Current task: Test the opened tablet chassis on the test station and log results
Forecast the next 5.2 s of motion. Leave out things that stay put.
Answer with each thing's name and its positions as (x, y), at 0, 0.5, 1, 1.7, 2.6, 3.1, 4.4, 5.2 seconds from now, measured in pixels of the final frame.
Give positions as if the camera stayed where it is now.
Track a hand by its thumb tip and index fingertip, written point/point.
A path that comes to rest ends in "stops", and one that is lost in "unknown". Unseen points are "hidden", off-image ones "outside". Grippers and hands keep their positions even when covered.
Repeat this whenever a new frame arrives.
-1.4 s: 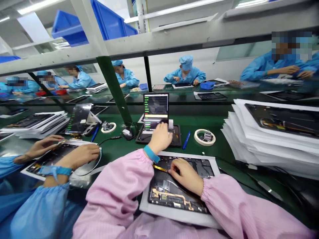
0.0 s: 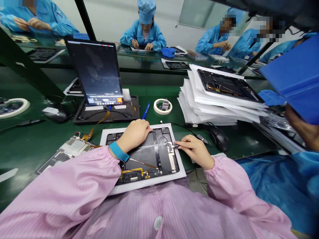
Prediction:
left hand: (151, 129)/(148, 131) (153, 129)/(147, 132) (154, 129)/(147, 132) (153, 129)/(146, 133) (147, 118)/(143, 121) (91, 100)/(88, 98) (104, 95)/(103, 80) (155, 126)/(151, 131)
right hand: (179, 146)/(173, 143) (178, 149)/(171, 145) (176, 149)/(172, 149) (182, 145)/(180, 145) (177, 146)/(174, 145) (176, 145)/(174, 143) (176, 145)/(174, 143) (175, 141)/(180, 143)

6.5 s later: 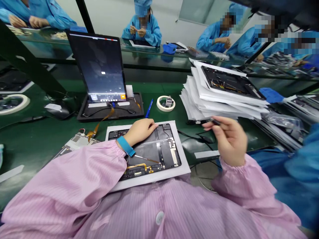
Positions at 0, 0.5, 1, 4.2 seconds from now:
black test cable with plug: (212, 121) (181, 140) (181, 136) (179, 141)
right hand: (210, 129)/(208, 120) (179, 139)/(178, 138) (177, 141)/(174, 136) (227, 132)/(232, 124)

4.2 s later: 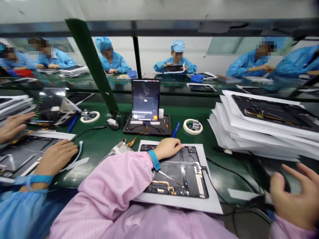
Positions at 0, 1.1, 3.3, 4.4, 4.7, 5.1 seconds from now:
blue pen: (176, 129) (176, 129) (176, 129) (175, 127) (216, 154) (218, 161)
black test cable with plug: (205, 168) (206, 165) (206, 156) hidden hidden hidden
left hand: (183, 145)/(178, 148) (182, 145)/(177, 149) (184, 145)/(179, 148) (129, 115)/(128, 112) (133, 115)/(129, 115) (162, 152)/(155, 149)
right hand: (273, 170)/(281, 161) (204, 163)/(202, 158) (211, 171)/(207, 165) (178, 129)/(177, 129) (210, 148)/(205, 139) (199, 154)/(201, 154)

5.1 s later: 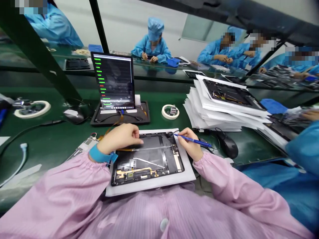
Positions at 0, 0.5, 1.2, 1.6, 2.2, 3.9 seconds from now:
opened black tablet chassis: (147, 158) (147, 157) (147, 158) (147, 157) (146, 157) (148, 85)
blue pen: (193, 141) (191, 141) (159, 116) (161, 114) stops
left hand: (143, 141)/(135, 139) (137, 154)/(132, 150) (136, 149)/(129, 150) (135, 149)/(129, 152) (133, 148)/(131, 151) (148, 132)/(147, 131)
right hand: (178, 137)/(180, 137) (175, 138)/(179, 140) (160, 110)/(155, 104) (161, 90)/(164, 87) (168, 121)/(165, 116) (111, 78)/(108, 74)

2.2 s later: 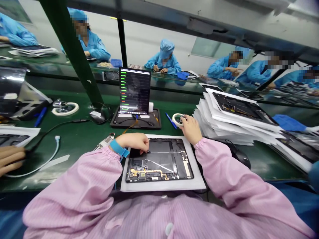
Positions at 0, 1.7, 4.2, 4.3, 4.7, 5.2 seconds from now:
opened black tablet chassis: (159, 159) (155, 99) stops
opened black tablet chassis: (10, 140) (10, 140) hidden hidden (115, 137) (188, 168)
white foam sheet: (27, 134) (27, 134) (118, 86) (162, 133) (172, 172) (135, 156)
left hand: (146, 151)/(145, 153) (160, 137)/(159, 137) unknown
right hand: (178, 129)/(176, 125) (135, 89)/(133, 85) (149, 95)/(146, 90) (174, 119)/(172, 116) (172, 138)/(171, 132) (206, 151)/(200, 144)

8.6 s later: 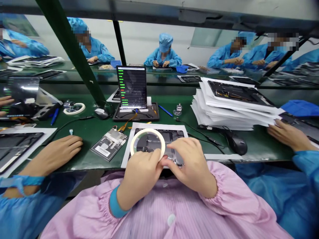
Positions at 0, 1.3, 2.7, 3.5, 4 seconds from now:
blue pen: (165, 111) (165, 111) hidden (175, 126) (173, 127)
roll of white masking tape: (148, 145) (177, 109) (171, 107) stops
left hand: (163, 156)/(158, 162) (161, 158)/(163, 150) (167, 166)/(162, 153) stops
right hand: (166, 159)/(169, 150) (176, 109)/(174, 97) (163, 109)/(161, 103) (158, 125)/(163, 131) (159, 128)/(165, 133)

